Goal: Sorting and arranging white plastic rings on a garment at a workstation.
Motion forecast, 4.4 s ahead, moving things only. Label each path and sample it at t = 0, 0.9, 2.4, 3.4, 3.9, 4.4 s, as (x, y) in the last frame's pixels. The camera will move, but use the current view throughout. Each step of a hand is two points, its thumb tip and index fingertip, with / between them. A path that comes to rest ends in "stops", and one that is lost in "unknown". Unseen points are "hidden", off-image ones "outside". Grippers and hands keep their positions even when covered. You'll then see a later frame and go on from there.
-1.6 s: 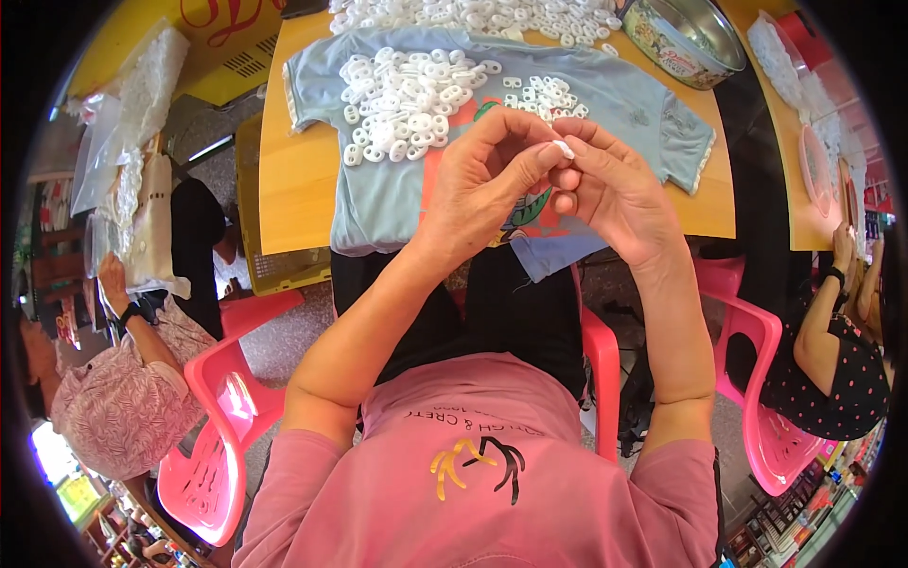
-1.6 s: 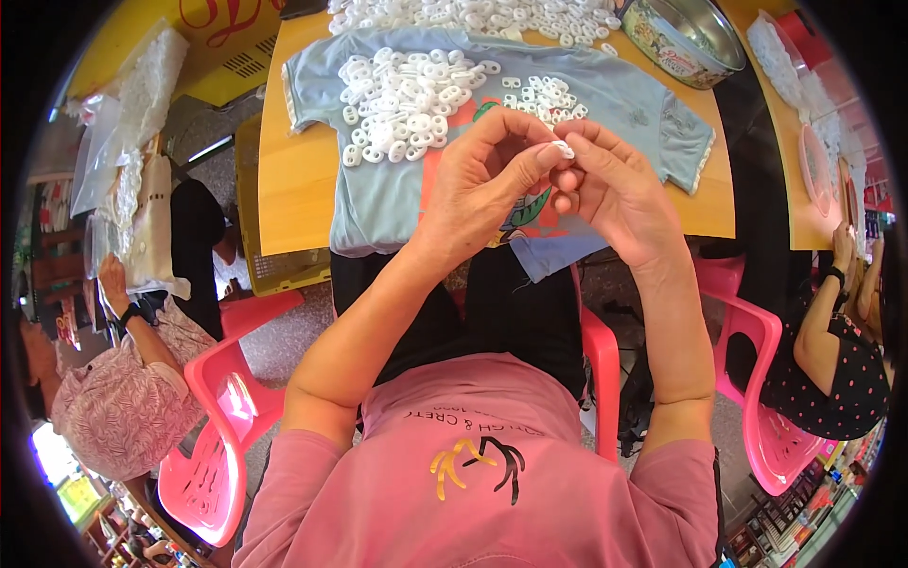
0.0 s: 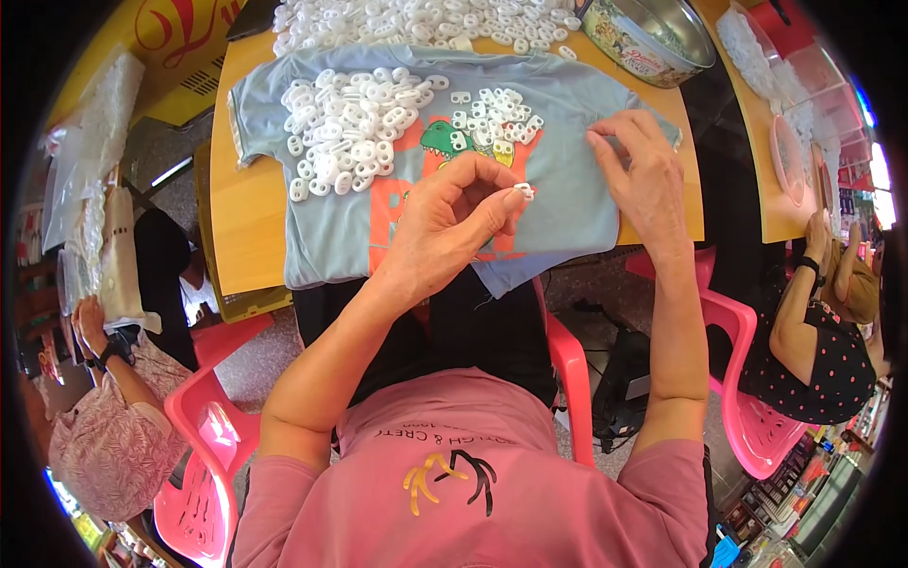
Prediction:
small white two-hole plastic insert: (524, 190) (526, 192) (516, 177) (504, 159) (514, 173) (512, 170)
left hand: (520, 194)/(515, 192) (522, 195)/(517, 193) (511, 177)/(511, 174) (504, 166)/(499, 167) (509, 172)/(507, 175) (508, 171)/(508, 174)
right hand: (603, 136)/(605, 126) (603, 139)/(605, 130) (544, 167)/(533, 160) (521, 158)/(519, 152) (526, 170)/(539, 163) (520, 169)/(530, 166)

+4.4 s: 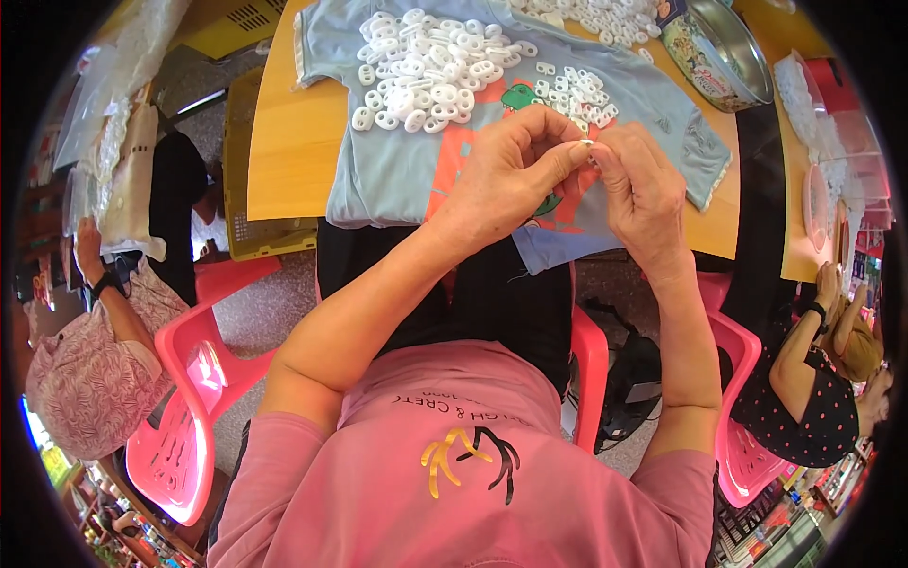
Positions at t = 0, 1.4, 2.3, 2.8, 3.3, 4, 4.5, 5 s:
small white two-hole plastic insert: (587, 146) (579, 143) (378, 165) (417, 157) (450, 159) (454, 167) (367, 173) (417, 155)
white oval plastic ring shell: hidden hidden (439, 139) (432, 140) (425, 141) (425, 141) (444, 129) (471, 119)
left hand: (586, 146)/(582, 150) (581, 154)/(573, 157) (363, 169)/(376, 170) (399, 160)/(414, 162) (427, 155)/(449, 165) (437, 169)/(452, 169) (351, 177)/(366, 174) (404, 159)/(417, 159)
right hand: (596, 148)/(604, 147) (586, 144)/(592, 150) (460, 144)/(463, 131) (463, 138)/(446, 119) (482, 157)/(482, 137) (480, 164)/(475, 156) (471, 129)/(478, 117) (487, 128)/(480, 111)

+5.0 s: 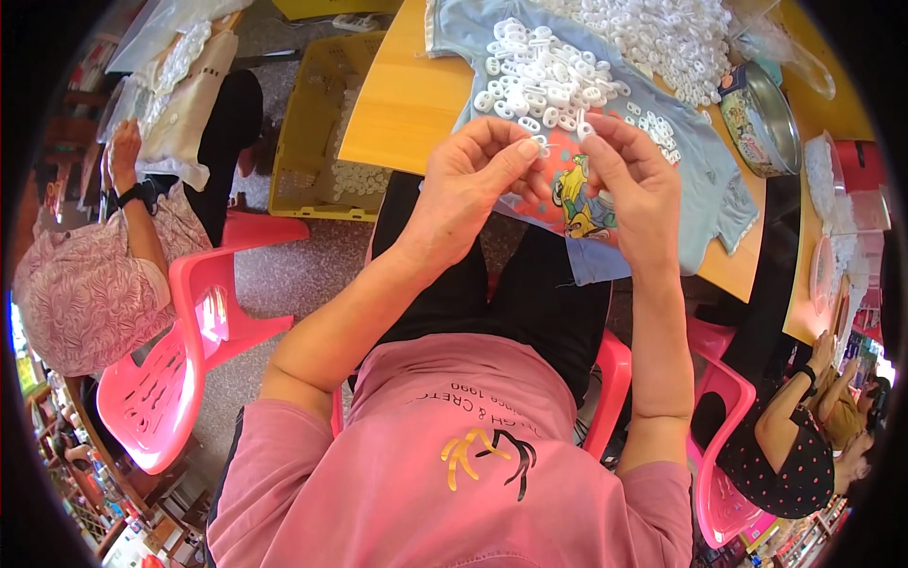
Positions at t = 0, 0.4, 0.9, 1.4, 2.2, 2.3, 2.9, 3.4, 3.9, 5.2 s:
small white two-hole plastic insert: (539, 145) (594, 144) (618, 173) (623, 177) (619, 172) (619, 169) (618, 166) (616, 167) (615, 166) hidden
white oval plastic ring shell: (585, 131) (627, 157) (636, 173) (647, 177) (649, 167) (648, 167) (646, 165) (639, 167) (627, 167) (634, 200)
left hand: (531, 144)/(535, 149) (589, 146)/(585, 147) (614, 169)/(610, 165) (622, 174)/(615, 170) (617, 166)/(610, 170) (615, 164)/(609, 171) (615, 162)/(610, 170) (614, 164)/(608, 166) (612, 164)/(609, 164) (622, 193)/(658, 191)
right hand: (594, 142)/(587, 127) (640, 165)/(627, 141) (647, 175)/(638, 155) (660, 178)/(657, 159) (655, 179)/(660, 157) (653, 178)/(660, 156) (652, 178)/(658, 153) (647, 176)/(649, 153) (635, 174)/(636, 154) (654, 203)/(662, 139)

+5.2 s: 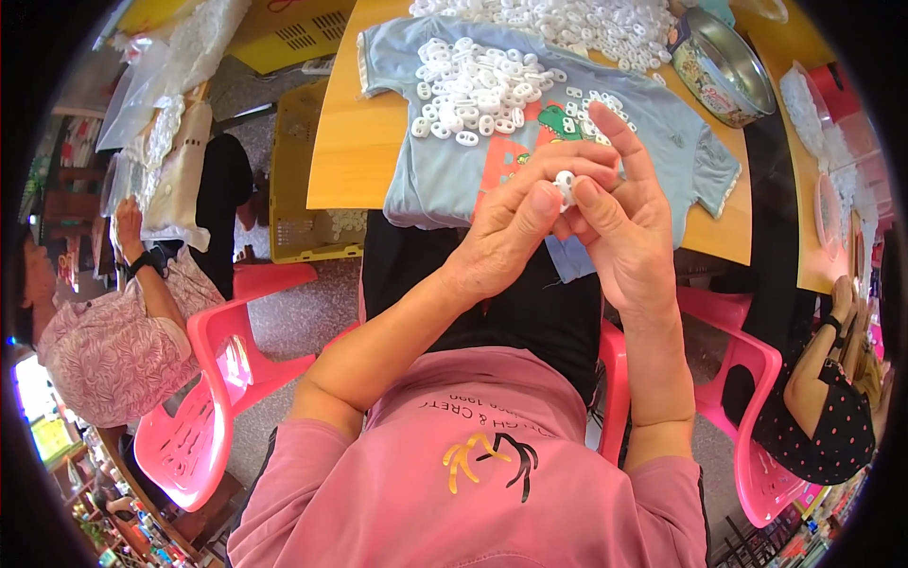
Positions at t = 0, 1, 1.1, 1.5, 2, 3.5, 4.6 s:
white oval plastic ring shell: (565, 187) (258, 120) hidden hidden hidden hidden hidden
small white two-hole plastic insert: hidden hidden hidden (586, 126) (576, 116) (632, 190) (628, 181)
left hand: (543, 184)/(601, 170) (264, 122)/(262, 101) (262, 140)/(251, 124) (363, 166)/(367, 143) (552, 156)/(560, 145) (623, 191)/(618, 191) (619, 184)/(614, 183)
right hand: (588, 184)/(595, 115) (614, 137)/(608, 116) (615, 135)/(611, 121) (601, 133)/(599, 118) (588, 119)/(582, 112) (686, 132)/(689, 127) (693, 130)/(687, 122)

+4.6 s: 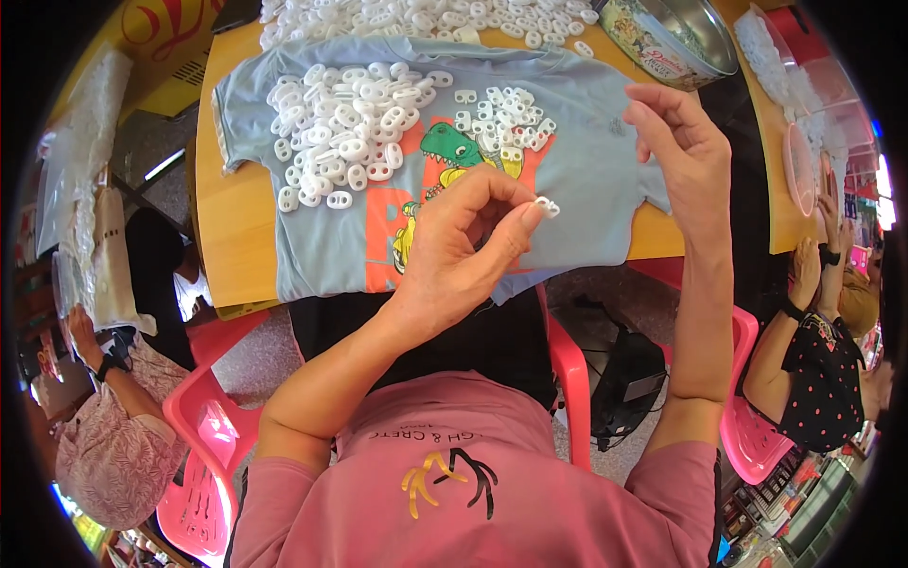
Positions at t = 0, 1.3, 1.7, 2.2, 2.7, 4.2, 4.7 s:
small white two-hole plastic insert: (548, 207) (532, 187) (535, 187) (536, 193) (527, 188) (239, 220) (314, 221)
left hand: (536, 214)/(530, 212) (528, 199)/(524, 199) (533, 195)/(532, 193) (526, 190)/(525, 196) (520, 185)/(517, 189) (235, 236)/(247, 219) (297, 224)/(309, 208)
right hand: (634, 114)/(626, 103) (548, 189)/(542, 185) (560, 186)/(553, 180) (559, 193)/(565, 179) (537, 188)/(544, 188) (360, 198)/(361, 178) (379, 183)/(379, 168)

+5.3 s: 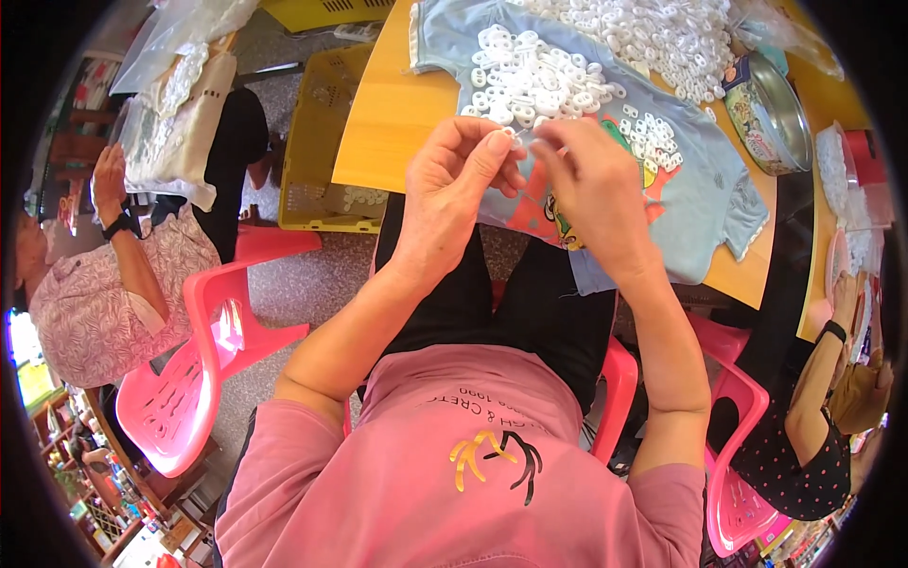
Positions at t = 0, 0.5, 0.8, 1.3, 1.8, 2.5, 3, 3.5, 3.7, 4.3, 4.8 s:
small white two-hole plastic insert: (511, 138) (592, 153) (599, 154) (603, 152) (606, 154) hidden hidden hidden hidden hidden hidden
white oval plastic ring shell: hidden (616, 145) (624, 148) (614, 153) (616, 153) (601, 203) (299, 106) hidden hidden hidden hidden
small white two-hole plastic insert: hidden hidden hidden hidden hidden hidden hidden hidden hidden (692, 178) (680, 194)
left hand: (501, 137)/(505, 137) (590, 153)/(585, 160) (595, 153)/(591, 160) (603, 154)/(597, 162) (597, 159)/(600, 162) (614, 230)/(641, 228) (320, 114)/(323, 86) (318, 124)/(301, 100) (498, 145)/(507, 108) (671, 182)/(677, 171) (682, 200)/(679, 192)
right hand: (545, 149)/(548, 132) (631, 151)/(622, 131) (639, 157)/(630, 136) (622, 165)/(625, 144) (626, 166)/(624, 146) (624, 213)/(649, 133) (663, 199)/(666, 154) (713, 196)/(716, 185) (690, 169)/(693, 157) (705, 189)/(697, 187) (693, 199)/(696, 190)

